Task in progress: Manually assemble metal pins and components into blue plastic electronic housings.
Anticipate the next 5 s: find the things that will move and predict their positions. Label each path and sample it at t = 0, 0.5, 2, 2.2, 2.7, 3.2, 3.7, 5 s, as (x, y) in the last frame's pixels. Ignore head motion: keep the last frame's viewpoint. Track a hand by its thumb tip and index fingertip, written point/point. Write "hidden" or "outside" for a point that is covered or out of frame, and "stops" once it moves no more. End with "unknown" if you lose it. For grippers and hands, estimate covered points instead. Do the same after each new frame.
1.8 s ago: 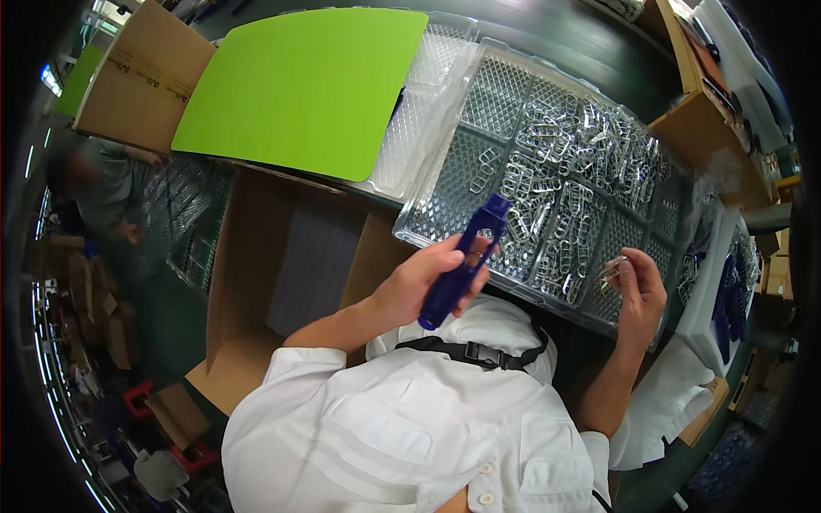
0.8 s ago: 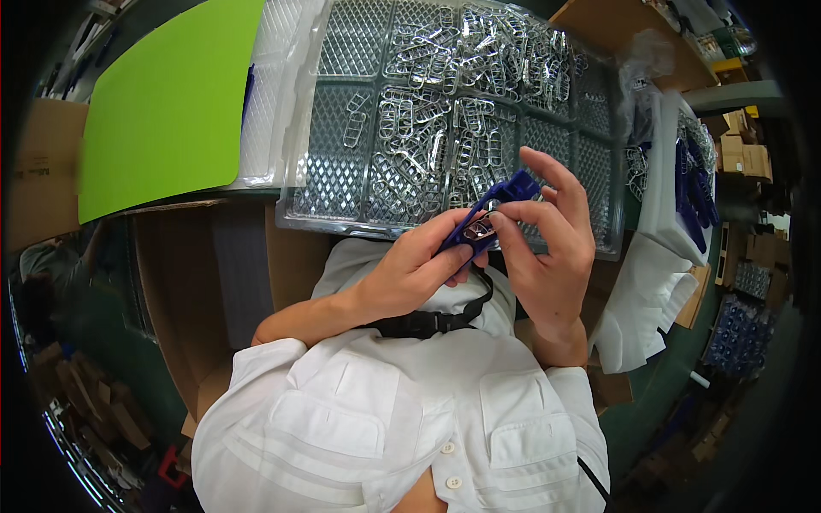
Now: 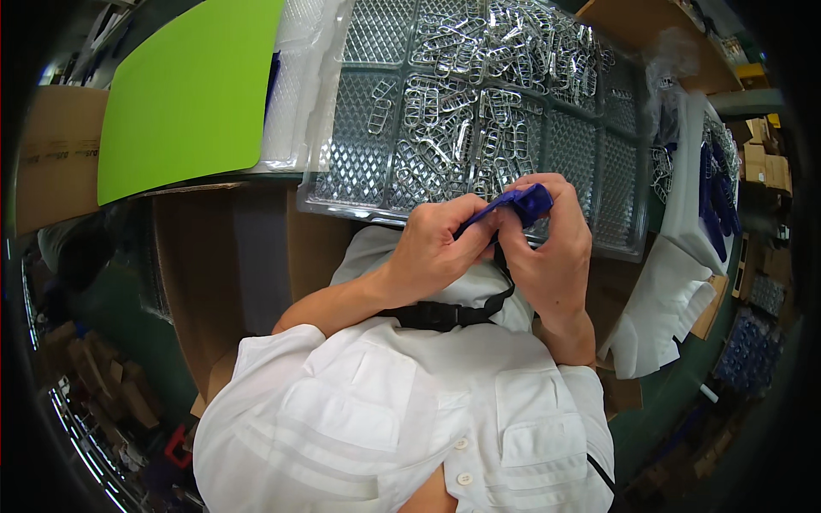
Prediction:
blue plastic housing: (500, 209) (475, 286) (107, 15) stops
green plastic sheet: (187, 100) (187, 100) (187, 100) (187, 100) (174, 101) (157, 101) hidden (61, 155)
left hand: (493, 221)/(495, 228) (490, 263)/(506, 224) (208, 91)/(205, 57) (181, 180)/(182, 140) (201, 177)/(187, 126) (196, 153)/(195, 124) unknown
right hand: (507, 206)/(525, 192) (556, 221)/(574, 204) (587, 229)/(593, 211) (587, 203)/(588, 185) (557, 161)/(554, 145) (541, 149)/(539, 135) (532, 151)/(529, 138) (516, 148)/(515, 137)

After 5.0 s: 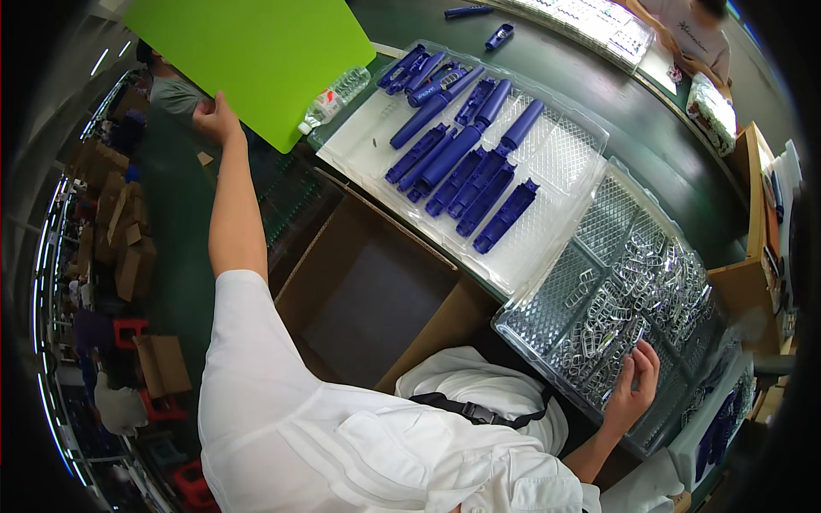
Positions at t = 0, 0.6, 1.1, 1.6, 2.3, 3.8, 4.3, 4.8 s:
green plastic sheet: (263, 54) (266, 61) (276, 58) (263, 55) (273, 60) (350, 85) stops
left hand: (220, 91)/(207, 102) (244, 100)/(248, 103) (259, 110)/(252, 117) (257, 118)/(254, 121) (270, 124)/(276, 128) (323, 275)/(325, 267) (392, 374)/(388, 372) (335, 313)/(338, 308)
right hand: (630, 358)/(634, 351) (628, 365)/(632, 358) (622, 364)/(634, 350) (628, 359)/(638, 349) (629, 362)/(637, 353) (638, 352)/(645, 335) (647, 357)/(653, 342) (661, 351)/(674, 336)

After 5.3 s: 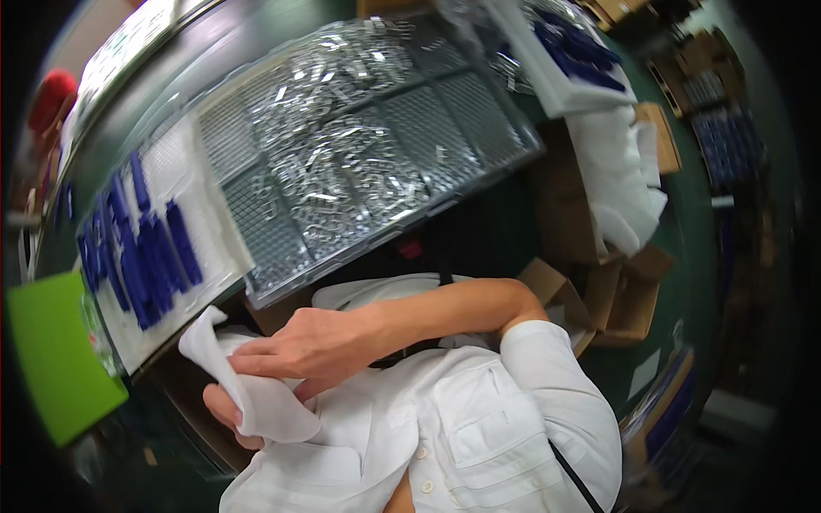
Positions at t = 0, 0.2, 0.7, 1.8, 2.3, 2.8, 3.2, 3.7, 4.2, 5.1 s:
white foam sheet: (250, 385) (292, 389) (695, 294) (608, 182) stops
left hand: (252, 421)/(255, 422) (322, 429)/(325, 431) (475, 349)/(490, 338) (361, 293)/(359, 293) (364, 298)/(362, 295) (338, 310)/(339, 303) (270, 402)/(267, 398) (317, 384)/(313, 391) (312, 362)/(303, 362) (230, 416)/(227, 393)
right hand: (311, 393)/(235, 364) (338, 371)/(313, 351) (670, 315)/(674, 315) (578, 239)/(570, 244) (580, 239)/(584, 243) (581, 267)/(587, 270) (572, 164)/(574, 152) (387, 158)/(367, 148) (380, 143)/(365, 131) (407, 135)/(401, 125)

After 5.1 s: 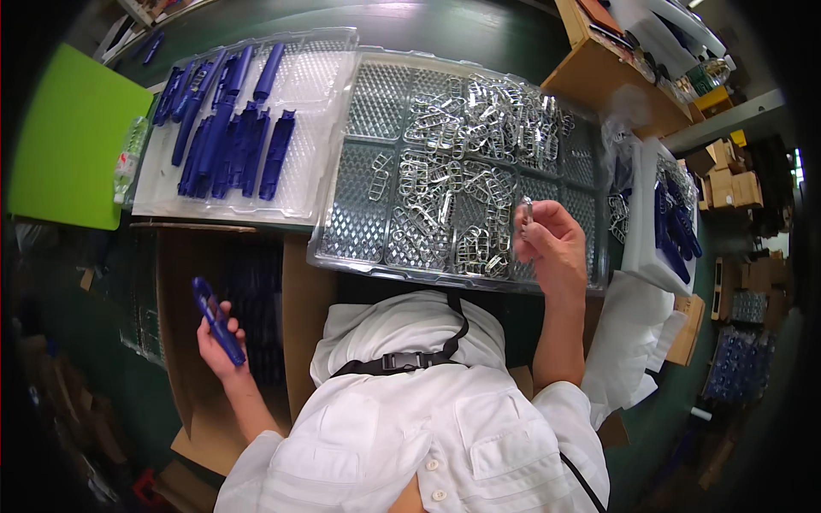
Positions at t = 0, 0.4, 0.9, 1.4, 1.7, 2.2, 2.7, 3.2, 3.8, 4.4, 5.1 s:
blue plastic housing: (218, 321) (459, 248) (501, 265) (497, 271) (501, 263) (509, 259) (504, 254) (513, 278) (515, 252) (402, 2) (367, 5)
silver metal frame insert: (526, 215) (580, 257) (547, 263) (507, 261) (501, 263) (508, 264) (502, 260) (532, 272) (547, 251) hidden hidden
left hand: (205, 316)/(217, 296) (438, 221)/(475, 220) (495, 251)/(516, 247) (484, 261)/(509, 258) (487, 279)/(508, 265) (500, 272)/(501, 273) (496, 263)/(493, 273) (488, 297)/(502, 255) (486, 264)/(502, 222) outside (226, 314)/(223, 310)
right hand: (527, 222)/(527, 210) (575, 259)/(577, 239) (564, 263)/(567, 251) (530, 252)/(535, 245) (523, 252)/(529, 246) (523, 253)/(549, 223) (514, 252)/(531, 239) (554, 269)/(570, 256) (558, 245)/(574, 227) (556, 252)/(563, 235) (510, 226)/(501, 208)

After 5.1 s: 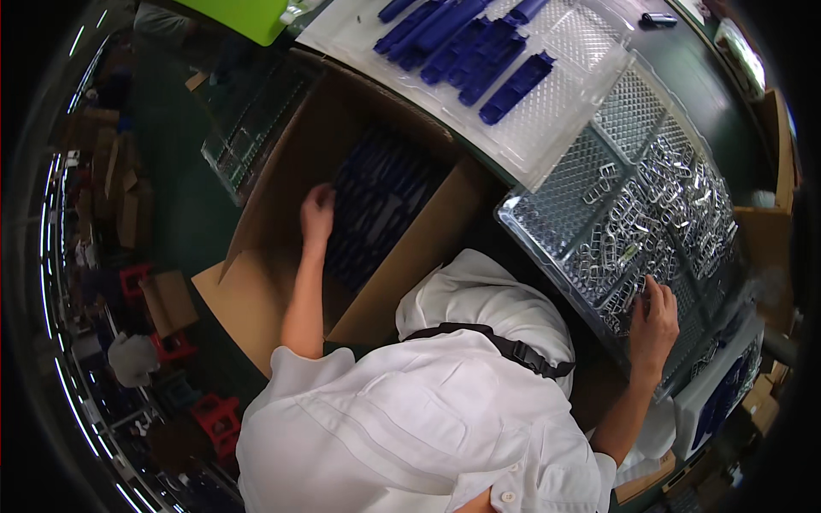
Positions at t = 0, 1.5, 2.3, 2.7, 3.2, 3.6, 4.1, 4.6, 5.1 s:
blue plastic housing: hidden (334, 174) (645, 317) (640, 328) (638, 341) (647, 334) (639, 329) (652, 361) (710, 207)
silver metal frame insert: hidden (658, 320) (651, 363) (652, 357) (643, 341) (633, 333) (628, 328) (659, 358) (718, 214)
left hand: (331, 188)/(329, 181) (355, 191)/(344, 177) (602, 320)/(645, 293) (625, 315)/(632, 322) (614, 340)/(624, 338) (617, 338)/(616, 335) (620, 324)/(604, 331) (606, 344)/(630, 325) (674, 193)/(696, 166)
right hand: (645, 298)/(652, 280) (667, 329)/(675, 321) (655, 370)/(668, 370) (658, 362)/(673, 362) (653, 347)/(664, 346) (655, 337)/(678, 336) (639, 327)/(658, 326) (660, 364)/(684, 373) (657, 348)/(678, 340)

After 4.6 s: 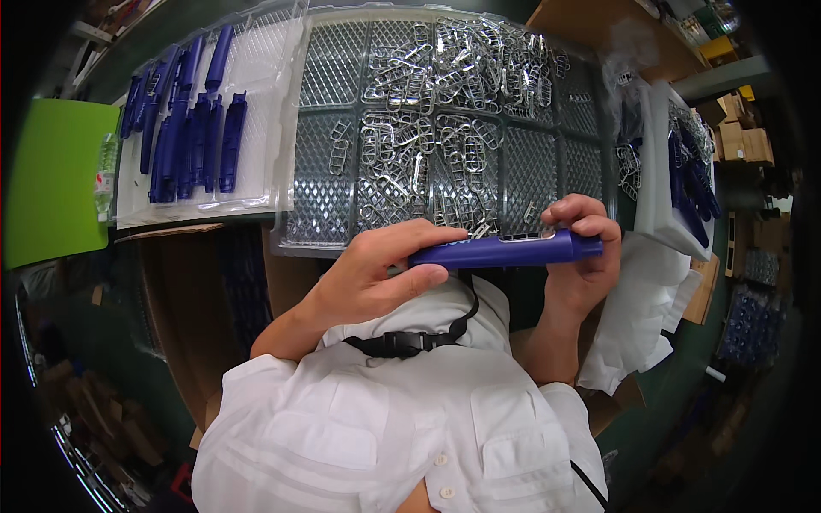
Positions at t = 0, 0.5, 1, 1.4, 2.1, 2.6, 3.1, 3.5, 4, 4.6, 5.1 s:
blue plastic housing: (505, 251) (435, 51) outside hidden hidden hidden hidden hidden hidden hidden hidden
silver metal frame insert: (526, 236) (463, 45) hidden hidden hidden hidden hidden hidden hidden hidden hidden
blue plastic housing: hidden hidden hidden hidden hidden hidden (203, 292) (458, 232) (475, 240) (476, 229) (478, 224)
silver metal frame insert: hidden hidden hidden hidden (507, 155) (511, 185) (506, 191) (493, 250) (470, 244) (476, 227) (471, 232)
left hand: (444, 274)/(460, 234) (389, 82)/(387, 37) outside (165, 261)/(156, 251) (273, 248)/(269, 246) (272, 258)/(256, 253) (208, 298)/(209, 279) (426, 254)/(448, 228) (445, 261)/(466, 234) (465, 248)/(473, 241) (464, 241)/(471, 231)
right hand: (538, 239)/(577, 222) (545, 217)/(561, 190) (524, 227)/(530, 208) (494, 170)/(491, 153) (526, 158)/(524, 150) (527, 185)/(523, 169) (521, 185)/(522, 171) (519, 243)/(530, 232) (497, 232)/(502, 229) (489, 226)/(495, 198) (486, 219)/(498, 197)

